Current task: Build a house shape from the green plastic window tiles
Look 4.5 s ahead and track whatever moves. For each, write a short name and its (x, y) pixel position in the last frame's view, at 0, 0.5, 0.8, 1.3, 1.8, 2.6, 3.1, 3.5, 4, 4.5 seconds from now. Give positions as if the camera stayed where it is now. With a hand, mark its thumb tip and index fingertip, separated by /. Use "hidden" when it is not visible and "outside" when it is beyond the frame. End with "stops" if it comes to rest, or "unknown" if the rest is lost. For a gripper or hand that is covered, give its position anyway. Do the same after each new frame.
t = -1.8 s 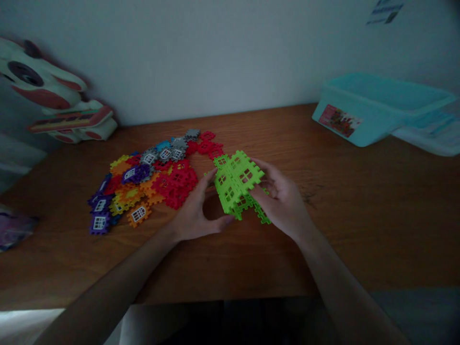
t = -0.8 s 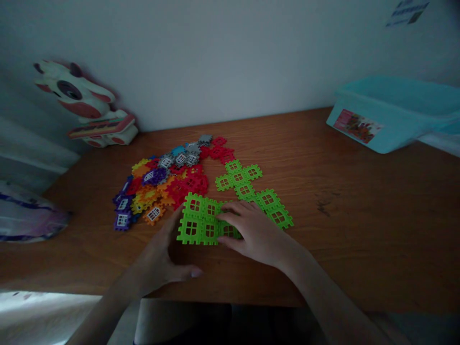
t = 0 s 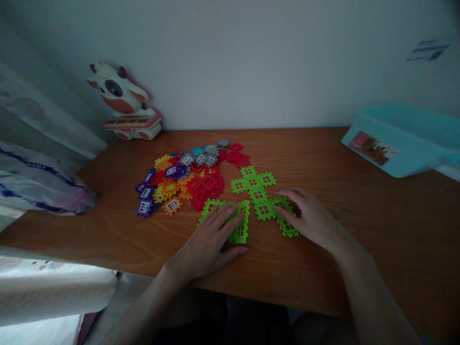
green window tile assembly: (255, 203) (257, 208) (258, 208) (262, 212) (270, 216) (277, 199) (281, 194) (280, 202) (278, 206) (276, 205)
green two-tile window strip: (208, 210) (209, 211) (207, 216) (210, 217) (217, 217) (237, 208) (239, 204) (243, 205) stops
left hand: (243, 250)/(248, 217) (252, 248)/(246, 220) (252, 249)/(250, 218) (253, 253)/(257, 223) (263, 263)/(267, 224) (242, 228)/(245, 191) (243, 230)/(240, 179) (247, 231)/(245, 181) (248, 238)/(243, 177) (251, 237)/(250, 184)
right hand: (276, 207)/(273, 196) (272, 224)/(271, 201) (273, 224)/(271, 201) (273, 228)/(271, 206) (283, 230)/(283, 210) (264, 220)/(267, 197) (249, 230)/(253, 192) (281, 211)/(282, 191) (290, 210)/(292, 201) (291, 198)/(289, 197)

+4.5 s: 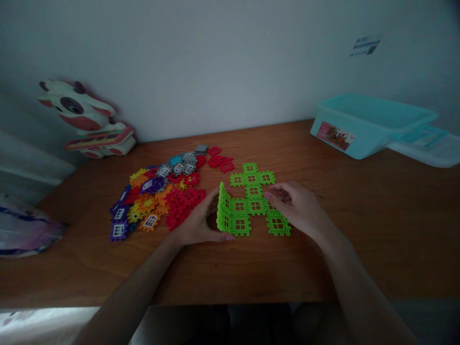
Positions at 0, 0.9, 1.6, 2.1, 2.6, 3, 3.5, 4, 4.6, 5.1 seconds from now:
green window tile assembly: (254, 203) (253, 204) (254, 198) (254, 193) (255, 194) (253, 191) (255, 204) stops
green two-tile window strip: (221, 206) (225, 205) (228, 204) (232, 203) (231, 205) (234, 202) (275, 184) (297, 203) (299, 207) (299, 217)
right hand: (267, 194)/(266, 193) (269, 196)/(264, 198) (223, 203)/(241, 222) (232, 206)/(239, 222) (230, 207)/(235, 216) (233, 199)/(238, 211) (271, 181)/(276, 194) (307, 206)/(290, 200) (295, 209)/(293, 193) (296, 226)/(286, 203)

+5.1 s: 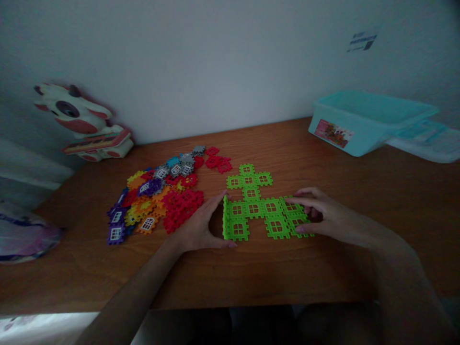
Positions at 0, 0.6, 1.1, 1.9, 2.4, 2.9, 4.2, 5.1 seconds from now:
green two-tile window strip: (298, 217) (294, 217) (295, 217) (293, 220) (287, 224) (285, 222) (283, 215) (285, 216)
right hand: (295, 226)/(284, 203) (289, 225)/(282, 203) (289, 213)/(292, 198) (287, 200)/(284, 194) (278, 212)/(271, 205) (287, 251)/(275, 189) (281, 245)/(270, 185) (282, 248)/(272, 185)

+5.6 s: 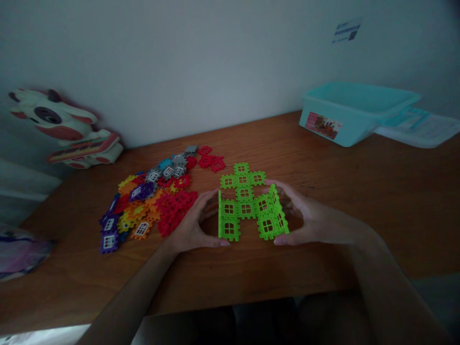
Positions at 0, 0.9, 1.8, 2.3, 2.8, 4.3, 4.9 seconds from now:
green two-tile window strip: (279, 210) (258, 207) (253, 212) (254, 213) (255, 214) (265, 207) (271, 210)
left hand: (225, 246)/(220, 193) (233, 247)/(227, 189) (241, 251)/(239, 201) (242, 251)/(240, 200) (242, 247)/(241, 201) (251, 197)/(242, 184) (246, 192)/(251, 186)
right hand: (277, 242)/(265, 180) (255, 238)/(248, 179) (254, 239)/(242, 188) (253, 240)/(241, 189) (253, 239)/(241, 188) (273, 218)/(254, 183) (273, 213)/(257, 189)

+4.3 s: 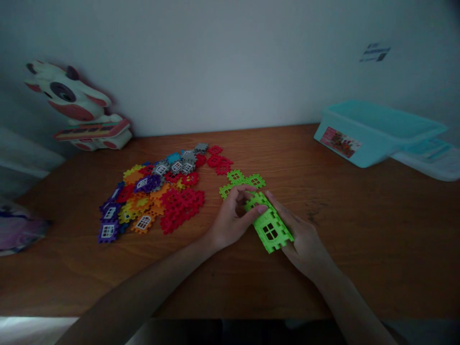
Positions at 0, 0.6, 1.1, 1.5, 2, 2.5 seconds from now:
left hand: (264, 207)/(256, 192) (261, 201)/(264, 195) (260, 203)/(262, 198) (259, 202)/(259, 199) (261, 206)/(260, 195) (277, 221)/(262, 197)
right hand: (283, 231)/(269, 193) (283, 226)/(273, 200) (285, 230)/(268, 201) (280, 228)/(266, 199) (282, 230)/(267, 197) (275, 225)/(265, 197)

